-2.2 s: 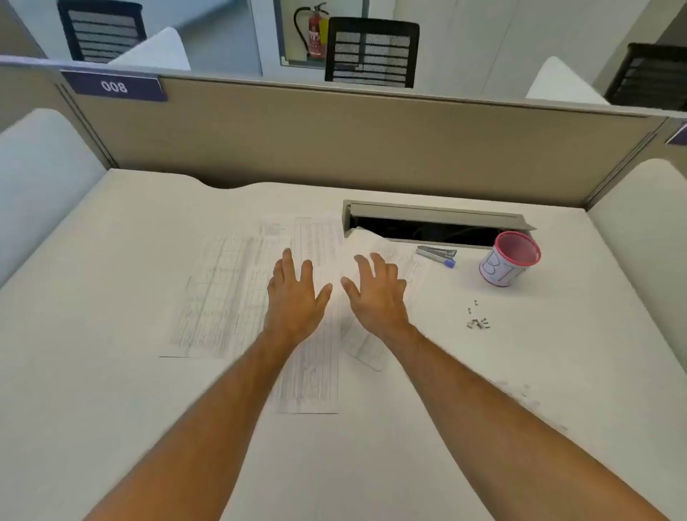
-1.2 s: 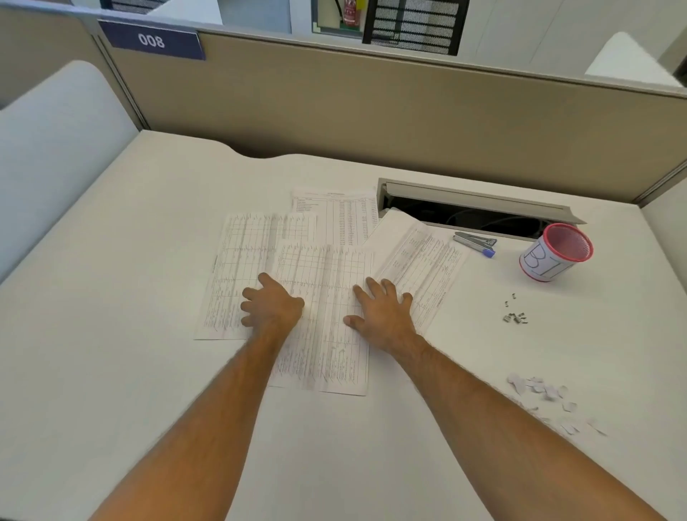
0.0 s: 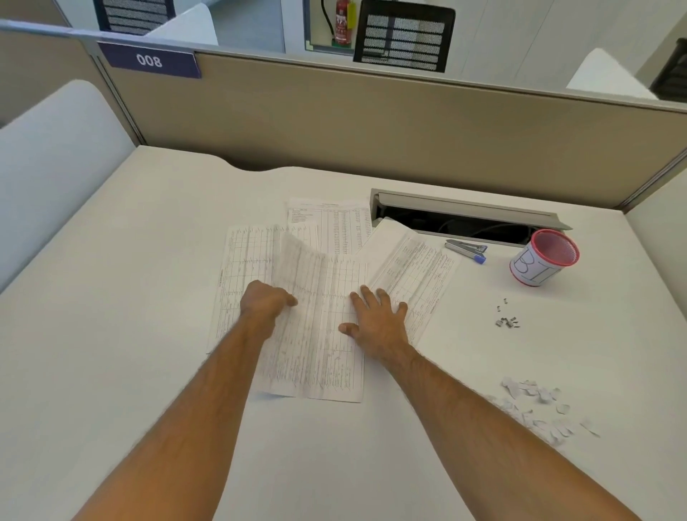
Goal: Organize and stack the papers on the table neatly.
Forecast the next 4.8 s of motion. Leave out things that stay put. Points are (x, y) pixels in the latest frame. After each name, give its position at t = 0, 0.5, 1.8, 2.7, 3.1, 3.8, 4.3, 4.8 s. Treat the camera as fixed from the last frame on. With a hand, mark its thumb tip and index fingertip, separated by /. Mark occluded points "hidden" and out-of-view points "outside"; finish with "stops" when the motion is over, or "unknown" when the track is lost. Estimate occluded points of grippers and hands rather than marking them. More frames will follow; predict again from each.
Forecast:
printed paper sheet: (315, 322) (351, 276) (401, 290) (389, 282) (342, 265) (280, 298) (276, 298) (272, 294)
left hand: (296, 305)/(280, 298) (317, 263)/(323, 246) (376, 273)/(356, 253) (355, 264)/(361, 253) (295, 260)/(297, 259) (231, 291)/(225, 290) (243, 288)/(223, 281) (243, 286)/(242, 283)
right hand: (341, 321)/(355, 290) (376, 278)/(419, 264) (416, 299)/(449, 291) (415, 289)/(451, 282) (383, 270)/(384, 274) (307, 299)/(330, 269) (288, 314)/(301, 278) (289, 314)/(304, 278)

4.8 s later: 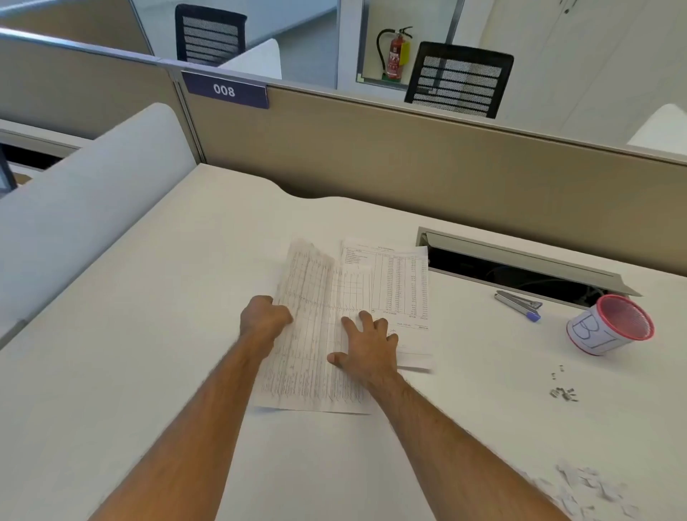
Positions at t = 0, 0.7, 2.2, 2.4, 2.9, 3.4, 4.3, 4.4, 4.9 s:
printed paper sheet: (317, 331) (369, 288) (384, 306) (386, 304) (438, 287) (485, 303) (487, 319) (488, 315) (481, 309)
left hand: (287, 318)/(286, 314) (331, 279)/(326, 267) (363, 289)/(352, 290) (358, 294)/(355, 285) (397, 290)/(406, 274) (442, 302)/(444, 281) (451, 311)/(453, 304) (450, 307)/(452, 299) (434, 305)/(430, 295)
right hand: (328, 352)/(346, 315) (409, 299)/(410, 287) (409, 316)/(424, 299) (408, 317)/(424, 297) (465, 304)/(471, 291) (520, 316)/(528, 302) (519, 341)/(521, 323) (521, 338)/(523, 321) (543, 315)/(527, 302)

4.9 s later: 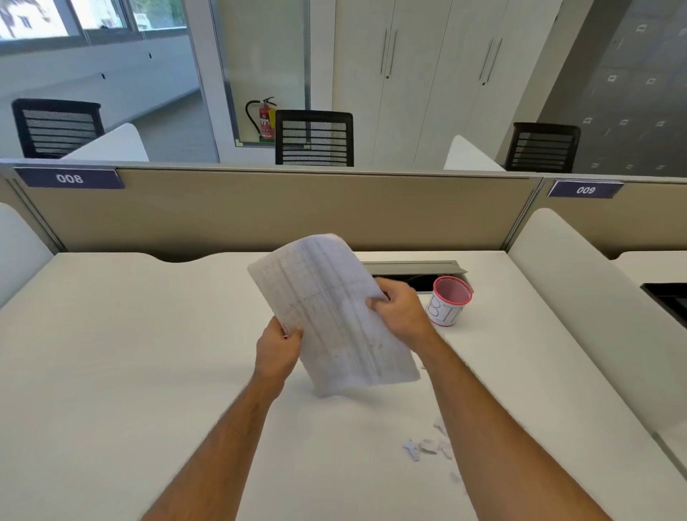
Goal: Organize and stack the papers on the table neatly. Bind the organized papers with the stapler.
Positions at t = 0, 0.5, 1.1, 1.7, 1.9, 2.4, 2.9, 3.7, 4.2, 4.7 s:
printed paper sheet: (333, 315) (338, 336) (337, 331) (344, 293) (344, 302) (340, 321) (334, 364) (329, 354) (324, 353) (323, 361)
silver and blue stapler: (394, 307) (394, 307) (394, 307) (394, 307) (394, 307) (394, 307) (394, 307) (394, 307) (384, 308) (385, 279)
left hand: (298, 323)/(297, 316) (280, 353)/(273, 343) (297, 336)/(274, 339) (294, 304)/(299, 304) (295, 312)/(298, 314) (294, 315)/(298, 313) (293, 306)/(298, 309) (294, 316)/(298, 314) (288, 318)/(293, 314) (288, 328)/(295, 322)
right hand: (373, 305)/(359, 299) (347, 301)/(337, 304) (354, 301)/(341, 298) (367, 305)/(372, 293) (369, 310)/(374, 302) (370, 323)/(372, 310) (361, 366)/(363, 348) (389, 311)/(384, 310) (383, 305)/(384, 299) (380, 268)/(383, 267)

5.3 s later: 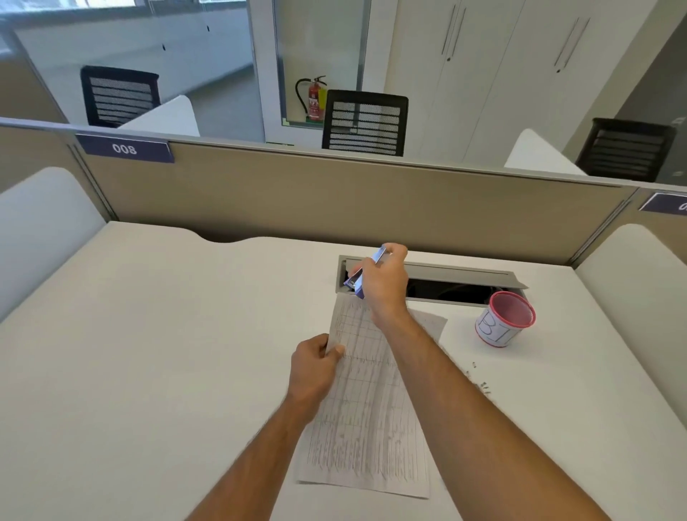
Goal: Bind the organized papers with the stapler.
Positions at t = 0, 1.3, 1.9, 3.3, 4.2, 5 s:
printed paper sheet: (370, 395) (383, 406) (382, 405) (355, 379) (347, 396) (365, 358)
silver and blue stapler: (366, 272) (380, 264) (379, 264) (424, 307) (431, 315) (431, 315)
left hand: (340, 344)/(349, 345) (360, 346)/(367, 354) (366, 319)/(369, 326) (321, 309)/(324, 306) (334, 300)/(339, 300) (369, 303)/(354, 274)
right hand: (372, 263)/(378, 250) (379, 249)/(377, 275) (375, 248)/(371, 274) (430, 306)/(429, 304) (340, 294)/(333, 303) (382, 293)/(366, 291)

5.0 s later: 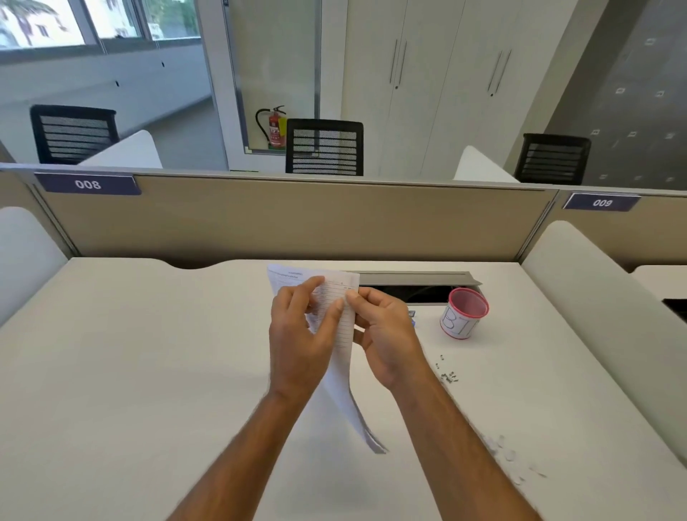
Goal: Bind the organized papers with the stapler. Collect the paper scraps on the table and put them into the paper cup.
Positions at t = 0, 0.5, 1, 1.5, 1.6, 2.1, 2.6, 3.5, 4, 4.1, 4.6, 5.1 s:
printed paper sheet: (338, 349) (345, 313) (333, 305) (310, 306) (306, 310) (266, 309) (267, 303) stops
left hand: (338, 303)/(323, 279) (374, 340)/(337, 300) (305, 330)/(308, 317) (279, 319)/(280, 307) (275, 329)/(274, 312) (224, 354)/(223, 342) (211, 336)/(214, 334) (264, 330)/(262, 325) (378, 389)/(377, 380) (412, 408)/(408, 398) (467, 463)/(440, 437) (523, 506)/(461, 426)
right hand: (349, 294)/(335, 294) (371, 262)/(363, 286) (359, 274)/(370, 262) (355, 354)/(350, 348) (350, 352)/(346, 345) (308, 336)/(304, 331) (305, 327)/(299, 325) (324, 333)/(329, 326) (421, 395)/(414, 383) (467, 418)/(450, 403) (542, 468)/(516, 438) (510, 451)/(490, 425)

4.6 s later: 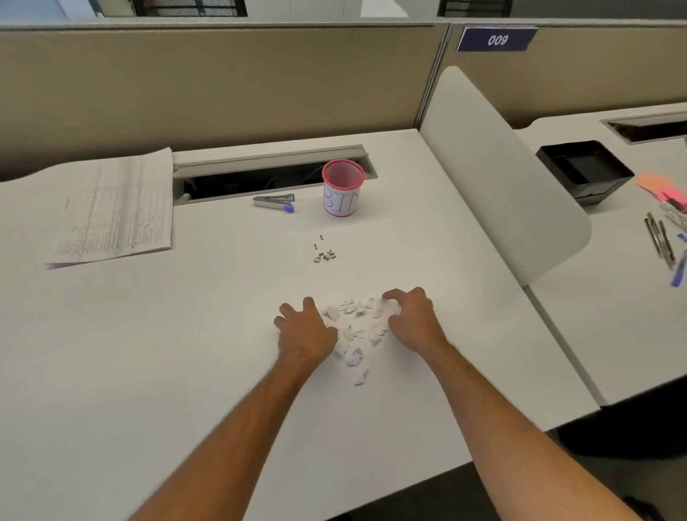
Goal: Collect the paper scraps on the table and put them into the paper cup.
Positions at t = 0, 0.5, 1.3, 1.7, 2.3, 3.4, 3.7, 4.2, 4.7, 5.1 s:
white paper scraps: (357, 331) (350, 325) (350, 324) (340, 304) (336, 296) (346, 180) (340, 176) (335, 174) (342, 177) (342, 177)
left hand: (330, 328)/(309, 311) (371, 352)/(325, 297) (354, 345)/(324, 298) (339, 320)/(328, 298) (318, 304)/(318, 273) (296, 229)/(300, 221) (288, 214)/(290, 207) (302, 228)/(300, 224) (308, 234)/(311, 231) (299, 232)/(302, 235)
right hand: (400, 318)/(383, 298) (372, 310)/(358, 291) (357, 362)/(367, 301) (337, 328)/(342, 297) (336, 308)/(333, 298) (349, 182)/(345, 182) (336, 169)/(341, 167) (332, 169)/(337, 162) (320, 198)/(310, 199) (333, 227)/(322, 222)

